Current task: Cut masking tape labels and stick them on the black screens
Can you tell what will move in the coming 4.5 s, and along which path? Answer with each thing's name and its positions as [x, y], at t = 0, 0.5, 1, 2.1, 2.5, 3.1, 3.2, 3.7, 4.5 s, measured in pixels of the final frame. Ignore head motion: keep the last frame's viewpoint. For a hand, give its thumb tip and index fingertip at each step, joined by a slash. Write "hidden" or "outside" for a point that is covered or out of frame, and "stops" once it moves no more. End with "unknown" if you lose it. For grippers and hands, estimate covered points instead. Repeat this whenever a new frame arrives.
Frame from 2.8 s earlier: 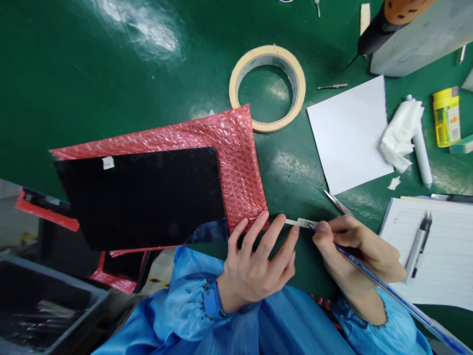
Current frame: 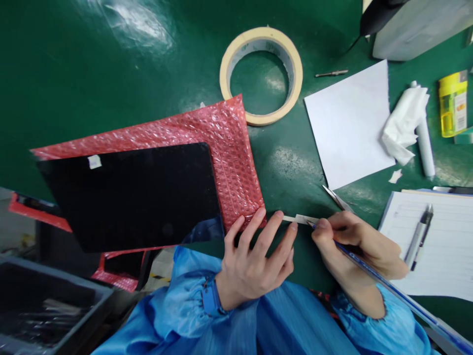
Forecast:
blue ballpoint pen: [384, 284] [413, 304] hidden hidden hidden hidden hidden [403, 281] [401, 262]
right hand: [317, 216]/[340, 252] [334, 220]/[356, 259] [318, 217]/[337, 252] [319, 217]/[338, 252] [318, 217]/[338, 253] [332, 221]/[345, 255] [343, 225]/[347, 253] [394, 228]/[391, 214] [429, 229]/[444, 233]

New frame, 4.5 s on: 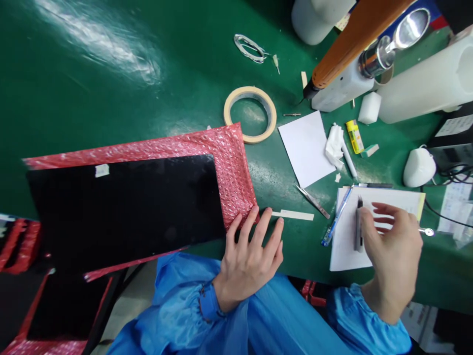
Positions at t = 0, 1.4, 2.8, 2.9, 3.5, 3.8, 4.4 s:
silver and black utility knife: [359, 225] [312, 260] [295, 264] [295, 265] [352, 232] hidden hidden
metal tweezers: [313, 201] [313, 201] [313, 201] [313, 201] [313, 201] [312, 200] [303, 203]
right hand: [358, 208]/[367, 210] [309, 226]/[314, 236] [288, 229]/[295, 245] [287, 229]/[294, 246] [351, 206]/[361, 216] [314, 204]/[317, 198] [308, 201]/[298, 201]

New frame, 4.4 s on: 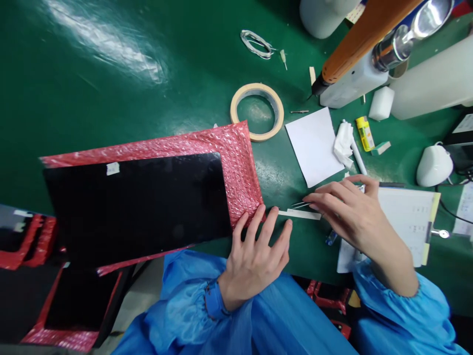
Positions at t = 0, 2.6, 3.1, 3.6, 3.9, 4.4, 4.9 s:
metal tweezers: [310, 202] [148, 252] [222, 205] [176, 212] [178, 203] [210, 223] [212, 192]
black screen panel: [140, 207] [183, 193] [224, 209] stops
small masking tape label: [291, 211] [163, 261] [224, 215] [193, 217] [201, 221] [179, 208] [179, 186]
left hand: [283, 236]/[289, 221] [37, 251]/[92, 220] [123, 212]/[139, 184] [182, 217]/[164, 190] [184, 218]/[166, 198] [168, 210]/[142, 191] [153, 199]/[130, 180]
right hand: [316, 201]/[306, 200] [148, 244]/[175, 232] [240, 178]/[224, 196] [171, 185]/[201, 199] [195, 180]/[202, 197] [203, 216]/[195, 217] [197, 188]/[201, 196]

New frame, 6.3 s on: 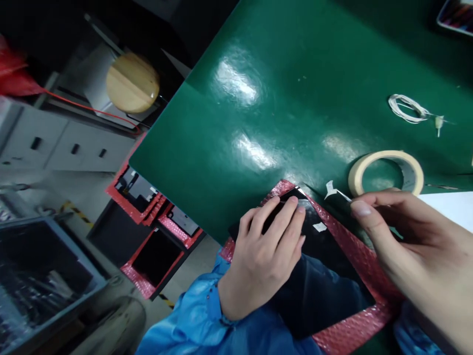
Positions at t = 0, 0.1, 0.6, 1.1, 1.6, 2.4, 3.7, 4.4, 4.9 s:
metal tweezers: [353, 201] [356, 202] [344, 205] [332, 211] [315, 197] [327, 200] [425, 261] stops
black screen panel: [310, 264] [310, 264] [310, 264] [310, 264] [310, 264] [310, 264] [308, 282] [310, 272] [300, 273]
pink bubble wrap sleeve: [329, 266] [329, 266] [329, 266] [329, 266] [329, 266] [329, 266] [329, 266] [323, 282] [314, 280]
small masking tape label: [332, 192] [333, 193] [325, 193] [305, 205] [297, 193] [300, 195] [295, 206] [310, 210] [293, 207]
left hand: [298, 230]/[303, 209] [298, 233]/[305, 214] [294, 240]/[306, 225] [299, 245]/[299, 222] [296, 237]/[297, 211] [302, 235]/[299, 206] [242, 222]/[245, 181] [286, 231]/[282, 216] [268, 215]/[256, 221]
right hand: [349, 203]/[351, 208] [351, 202]/[352, 208] [341, 207]/[343, 213] [330, 212]/[331, 216] [312, 197]/[313, 205] [314, 194]/[315, 200] [414, 265]/[415, 257] [380, 297]/[380, 300] [363, 322]/[357, 287]

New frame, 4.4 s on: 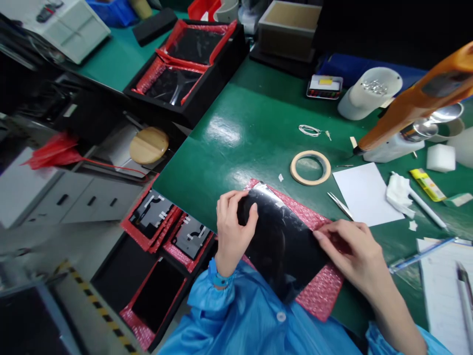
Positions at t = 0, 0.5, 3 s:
black screen panel: [282, 240] [278, 246] [285, 261]
small masking tape label: [262, 186] [255, 190] [237, 213]
left hand: [251, 202]/[248, 195] [244, 201]/[237, 207] [217, 246]/[225, 250]
right hand: [315, 230]/[319, 235] [305, 245]/[310, 237] [296, 234]/[304, 238]

